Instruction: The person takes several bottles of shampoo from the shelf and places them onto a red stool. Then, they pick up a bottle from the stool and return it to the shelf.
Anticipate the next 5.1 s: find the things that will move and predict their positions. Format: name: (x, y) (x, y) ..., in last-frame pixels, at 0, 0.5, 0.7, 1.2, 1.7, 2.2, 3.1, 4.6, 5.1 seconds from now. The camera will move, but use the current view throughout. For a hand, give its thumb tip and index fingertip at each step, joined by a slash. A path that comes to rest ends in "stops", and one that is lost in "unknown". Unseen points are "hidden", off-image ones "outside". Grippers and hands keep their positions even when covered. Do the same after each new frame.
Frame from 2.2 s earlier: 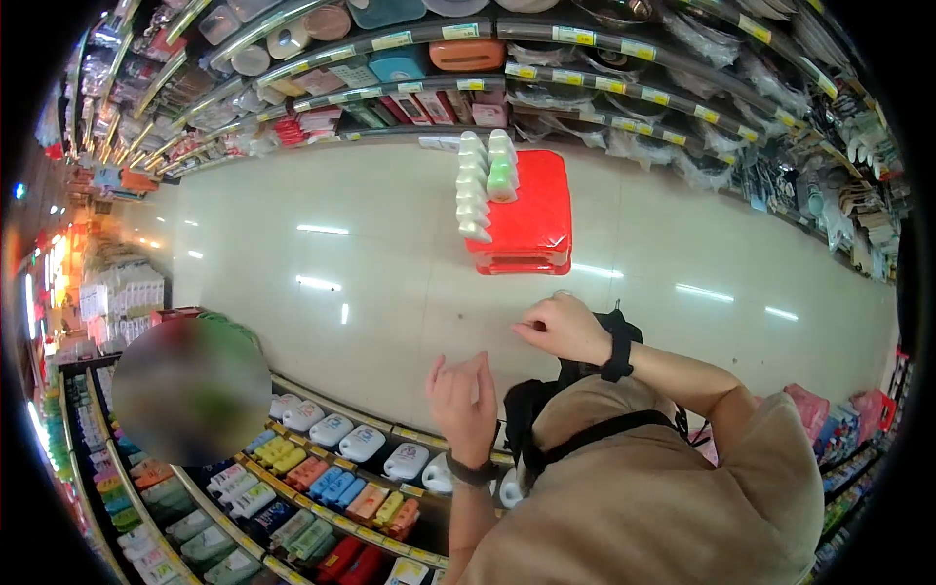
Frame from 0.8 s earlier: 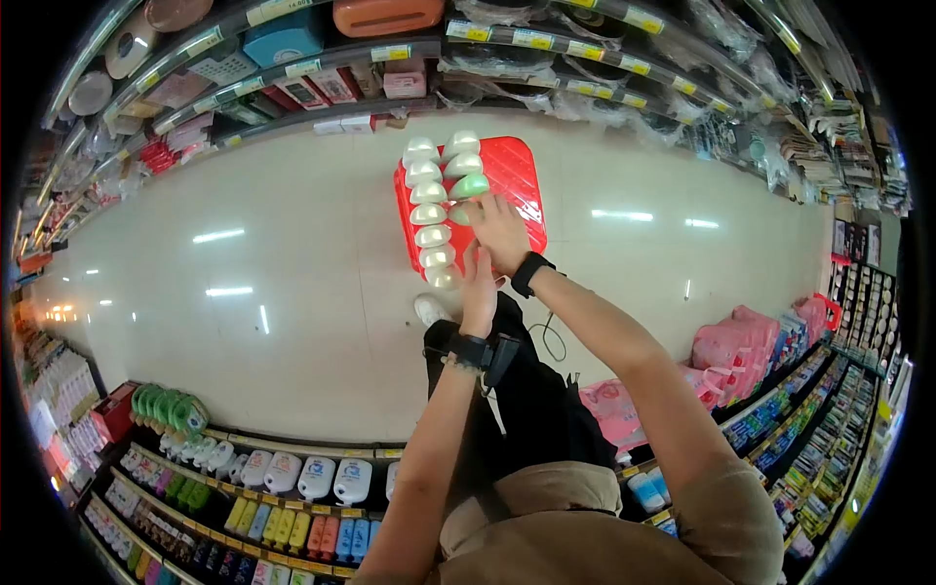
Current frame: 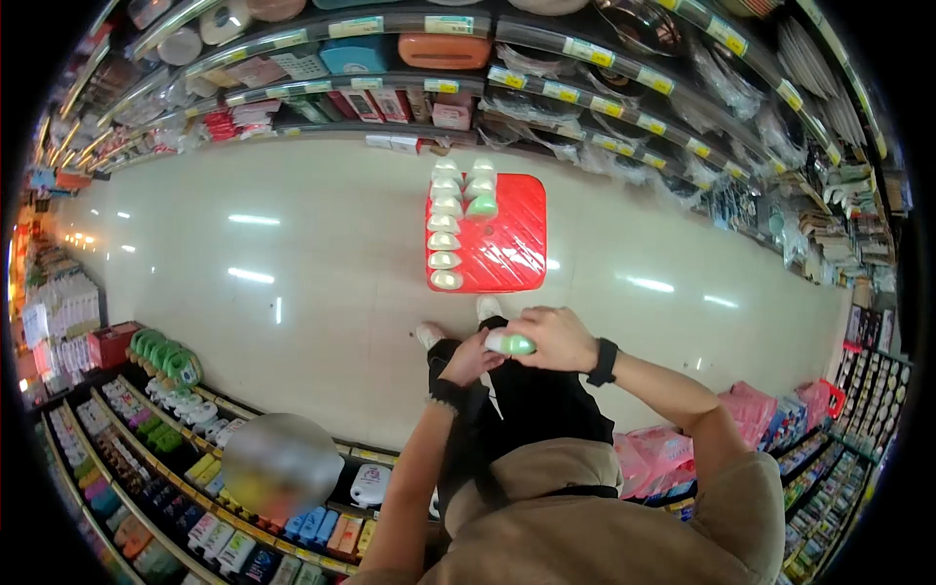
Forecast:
white shampoo bottle with green cap and leaf label: (509, 344) (401, 459) (370, 514) (371, 577) outside outside hidden hidden hidden
left hand: (484, 327)/(500, 334) (414, 457)/(427, 446) (367, 511)/(386, 494) outside/(393, 575) outside outside unknown
right hand: (519, 353)/(513, 334) (375, 502)/(357, 482) (336, 550)/(322, 529) outside/(338, 580) outside outside unknown

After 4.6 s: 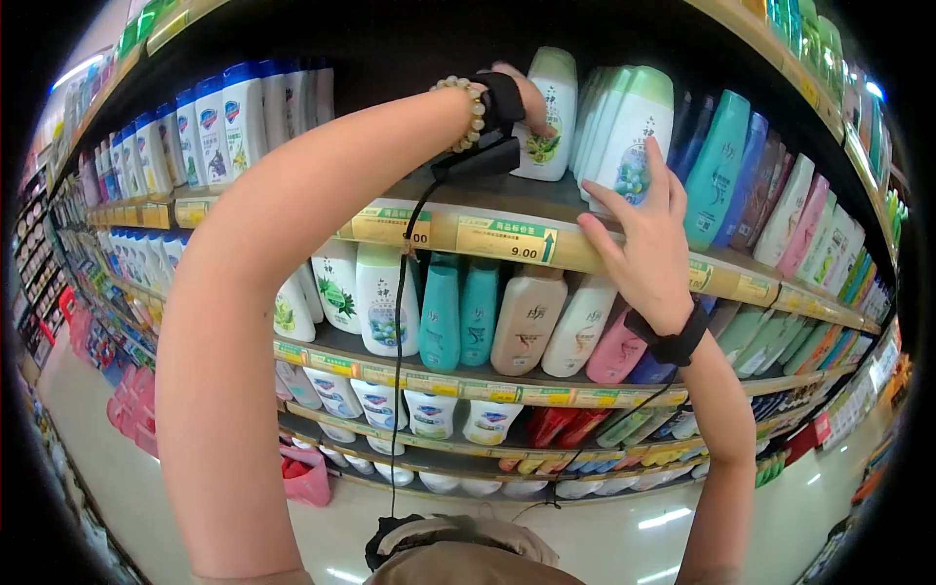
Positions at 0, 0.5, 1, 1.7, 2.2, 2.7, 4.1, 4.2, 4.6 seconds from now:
white shampoo bottle with green cap and leaf label: (546, 114) (554, 90) (554, 90) (553, 116) (555, 117) (553, 116) (565, 118) stops
left hand: (548, 133)/(517, 104) (640, 193)/(606, 186) (645, 187)/(616, 183) (540, 145)/(510, 141) (553, 150)/(536, 145) (546, 156)/(511, 146) (604, 170)/(561, 89) (650, 264)/(633, 158) (476, 493)/(484, 445)
right hand: (592, 221)/(597, 191) (625, 203)/(676, 148) (632, 198)/(686, 130) (634, 205)/(686, 136) (631, 205)/(684, 138) (636, 205)/(686, 140) (673, 214)/(724, 165) (676, 288)/(730, 236) (598, 463)/(603, 448)

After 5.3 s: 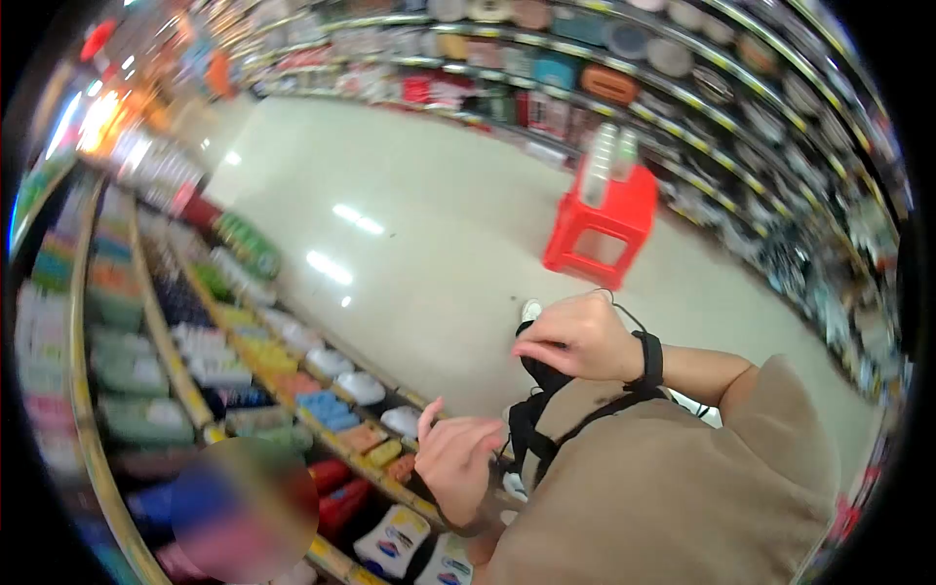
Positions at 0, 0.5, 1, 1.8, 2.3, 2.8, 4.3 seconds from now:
white shampoo bottle with green cap and leaf label: (622, 161) (622, 161) (622, 161) (621, 159) (622, 178) (651, 244) (340, 584)
left hand: (496, 427)/(491, 426) (638, 245)/(645, 240) (675, 170)/(676, 165) (619, 157)/(631, 162) (624, 173)/(633, 175) (645, 242)/(653, 243) outside
right hand: (519, 357)/(536, 350) (674, 183)/(676, 191) (681, 166)/(685, 177) (627, 150)/(624, 141) (639, 169)/(637, 165) (677, 224)/(675, 222) outside

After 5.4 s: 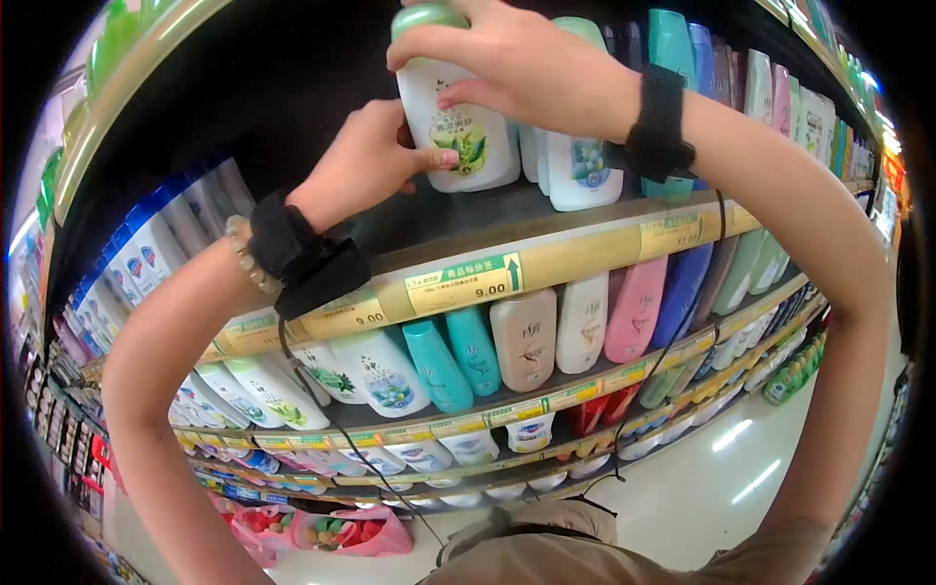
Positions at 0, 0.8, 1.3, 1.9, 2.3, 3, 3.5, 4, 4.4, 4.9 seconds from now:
white shampoo bottle with green cap and leaf label: (455, 102) (478, 129) (484, 126) (492, 122) (492, 122) hidden hidden hidden hidden hidden
left hand: (453, 159)/(436, 142) (478, 167)/(464, 158) (481, 163)/(470, 160) (390, 563)/(410, 554) (487, 546)/(480, 547) outside unknown
right hand: (447, 93)/(403, 57) (495, 101)/(439, 73) (500, 101)/(443, 73) outside (486, 555)/(506, 557) unknown

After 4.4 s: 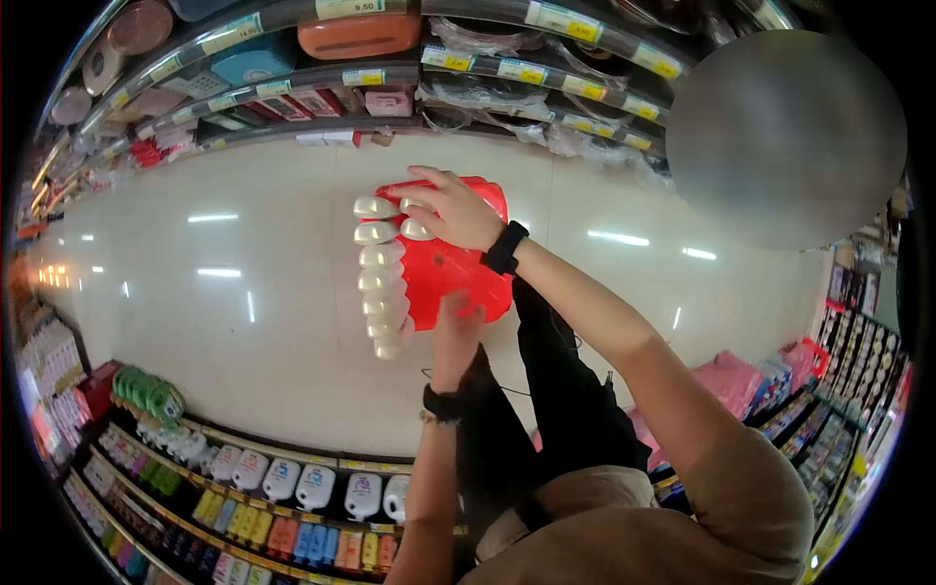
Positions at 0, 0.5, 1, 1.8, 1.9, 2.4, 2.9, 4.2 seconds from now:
white shampoo bottle with gold cap: (415, 206) (421, 198) (446, 204) (542, 426) (536, 464) outside outside outside
left hand: (477, 308)/(464, 294) (449, 244)/(459, 232) (443, 238)/(456, 215) (524, 398)/(538, 384) (524, 437)/(534, 423) outside/(523, 564) outside outside
right hand: (413, 217)/(401, 195) (432, 214)/(412, 208) (466, 219)/(451, 210) (564, 445)/(545, 440) (555, 490)/(536, 486) outside outside outside

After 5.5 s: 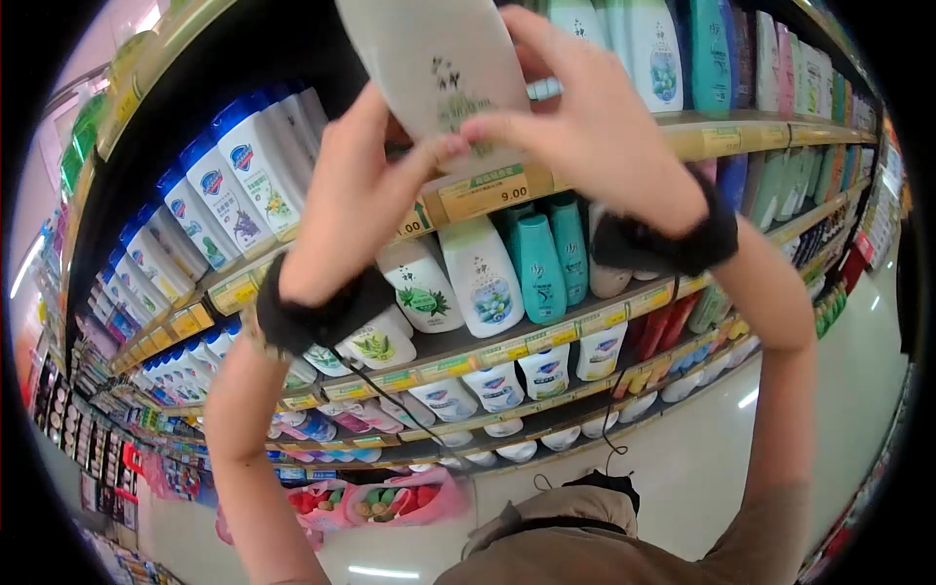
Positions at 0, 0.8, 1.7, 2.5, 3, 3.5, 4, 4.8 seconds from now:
white shampoo bottle with gold cap: (443, 73) (492, 44) (483, 58) (487, 68) stops
left hand: (456, 148)/(434, 99) (495, 44)/(473, 35) (480, 54)/(468, 55) (454, 334)/(466, 326) (479, 571)/(487, 573) outside unknown
right hand: (475, 127)/(473, 51) (567, 17)/outside (610, 94)/(603, 92) (465, 449)/(446, 443) outside outside unknown

